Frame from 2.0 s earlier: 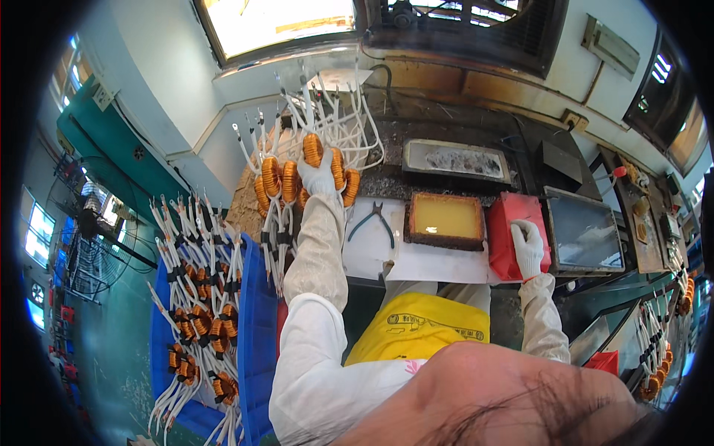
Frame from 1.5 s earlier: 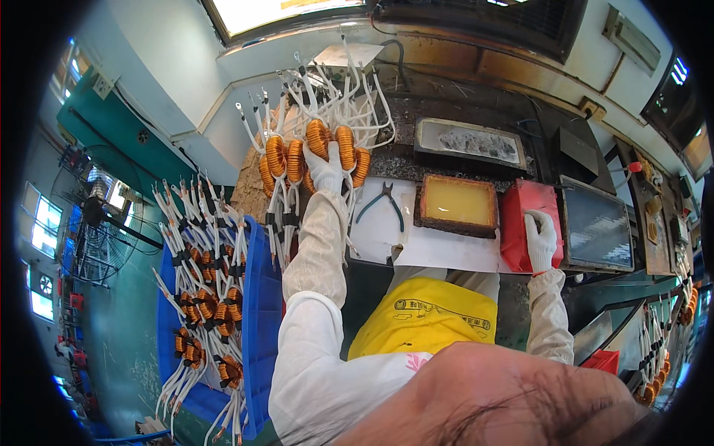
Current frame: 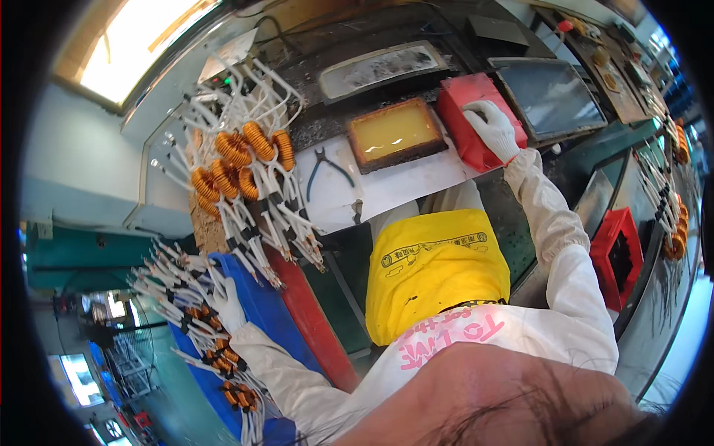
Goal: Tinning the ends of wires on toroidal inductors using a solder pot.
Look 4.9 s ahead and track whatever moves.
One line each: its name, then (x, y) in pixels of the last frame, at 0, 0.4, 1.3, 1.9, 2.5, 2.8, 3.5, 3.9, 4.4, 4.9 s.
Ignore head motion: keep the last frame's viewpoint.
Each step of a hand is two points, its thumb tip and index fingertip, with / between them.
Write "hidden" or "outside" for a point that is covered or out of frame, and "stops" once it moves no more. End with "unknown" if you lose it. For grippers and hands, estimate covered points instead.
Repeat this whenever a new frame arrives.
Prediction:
thin metal solder scraper: hidden hidden hidden (370, 43) (342, 63) (340, 65) (380, 57) (408, 50) (433, 37) (381, 51)
left hand: (228, 277)/(218, 279) (236, 281)/(220, 285) (237, 291)/(226, 293) (238, 279)/(225, 282) stops
right hand: (472, 113)/(471, 108) (510, 69)/(509, 65) (489, 52)/(490, 56) (394, 12)/(392, 17) (347, 37)/(349, 43) (344, 39)/(347, 44) (390, 30)/(391, 36) (420, 26)/(421, 32) (444, 18)/(443, 23) (403, 28)/(401, 30)

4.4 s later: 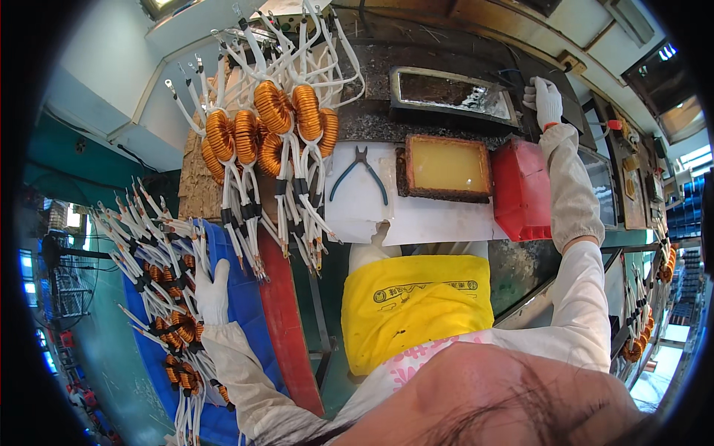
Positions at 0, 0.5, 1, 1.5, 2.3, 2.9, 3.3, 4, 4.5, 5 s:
thin metal solder scraper: (515, 89) (462, 77) (489, 75) (462, 77) (428, 73) (467, 79) (493, 87) (500, 81) (515, 94) (515, 96)
right hand: (536, 78)/(530, 81) (496, 68)/(490, 67) (521, 76)/(516, 75) (497, 72)/(491, 70) (453, 74)/(448, 71) (489, 92)/(484, 87) (513, 100)/(510, 95) (531, 89)/(526, 86) (541, 99)/(536, 96) (541, 98)/(535, 96)

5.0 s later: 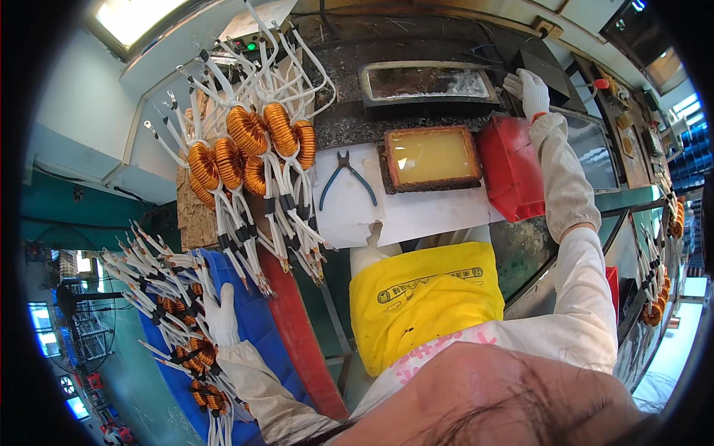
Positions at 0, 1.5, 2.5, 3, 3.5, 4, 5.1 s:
thin metal solder scraper: (494, 72) (489, 64) (489, 61) (478, 62) (480, 79) (402, 64) (464, 73)
right hand: (521, 70)/(515, 69) (511, 71)/(508, 68) (512, 50)/(505, 56) (496, 53)/(494, 58) (504, 70)/(503, 76) (440, 61)/(432, 58) (496, 72)/(488, 69)

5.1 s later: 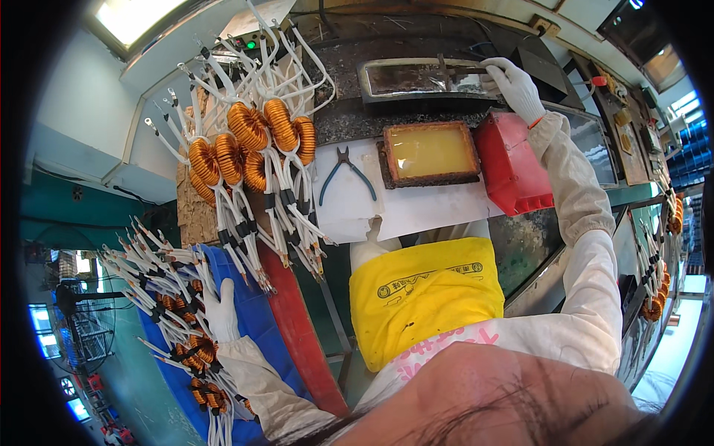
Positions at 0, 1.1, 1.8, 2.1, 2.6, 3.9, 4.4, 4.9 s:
thin metal solder scraper: (460, 69) (483, 79) (503, 79) (502, 79) (489, 85) (489, 80) (480, 89) (503, 67)
right hand: (491, 67)/(483, 65) (511, 73)/(504, 73) (526, 76)/(519, 76) (524, 77)/(518, 76) (511, 99)/(507, 90) (513, 98)/(509, 88) (508, 112)/(496, 98) (533, 73)/(527, 70)

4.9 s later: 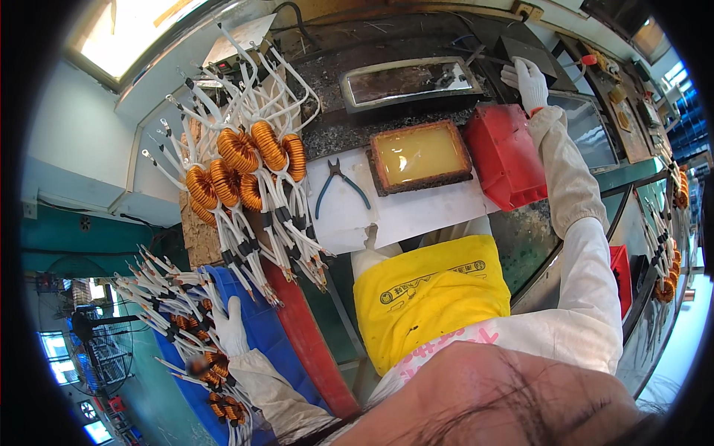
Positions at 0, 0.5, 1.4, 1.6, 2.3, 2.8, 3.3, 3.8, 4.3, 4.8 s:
thin metal solder scraper: (486, 59) (499, 68) (522, 80) (520, 86) hidden hidden hidden hidden hidden hidden
copper toroidal inductor with white leads: hidden hidden hidden hidden (271, 420) (271, 420) (271, 420) (274, 413) outside (292, 416)
left hand: (233, 299)/(217, 299) (232, 298)/(217, 298) (232, 297)/(217, 296) (232, 299)/(216, 297) (235, 295)/(216, 289) (231, 290)/(209, 289) (244, 392)/(234, 396) (273, 412)/(276, 422) outside (264, 415)/(269, 424)
right hand: (517, 61)/(512, 59) (532, 66)/(525, 66) (549, 79)/(543, 79) (541, 80)/(537, 80) (535, 104)/(529, 99) (522, 107)/(518, 101) (518, 103)/(514, 97) (518, 104)/(514, 100) (517, 105)/(513, 100) (490, 152)/(475, 137)

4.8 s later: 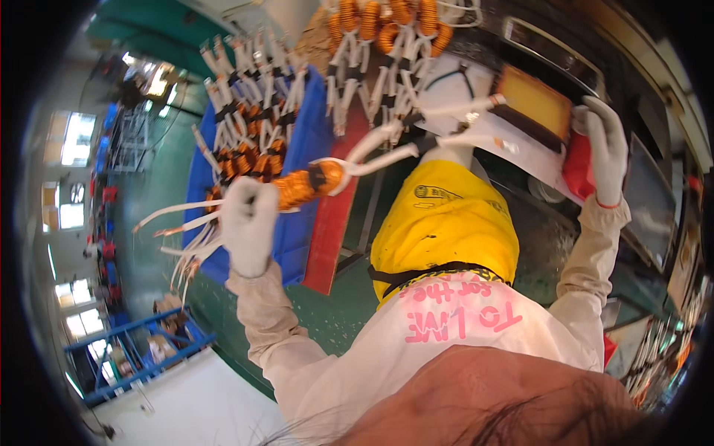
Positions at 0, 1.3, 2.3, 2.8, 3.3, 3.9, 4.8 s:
copper toroidal inductor with white leads: (309, 183) (435, 191) (438, 190) (440, 193) (439, 186) (434, 193) (435, 195)
left hand: (270, 187)/(266, 201) (407, 170)/(398, 174) (408, 172)/(400, 175) (445, 186)/(439, 180) (386, 167)/(389, 159) (393, 150)/(404, 155) (353, 152)/(362, 154)
right hand: (594, 120)/(589, 104) (542, 221)/(543, 207) (548, 250)/(549, 235) (436, 211)/(440, 182) (436, 202)/(442, 174) (434, 210)/(435, 181) (433, 208)/(433, 180)

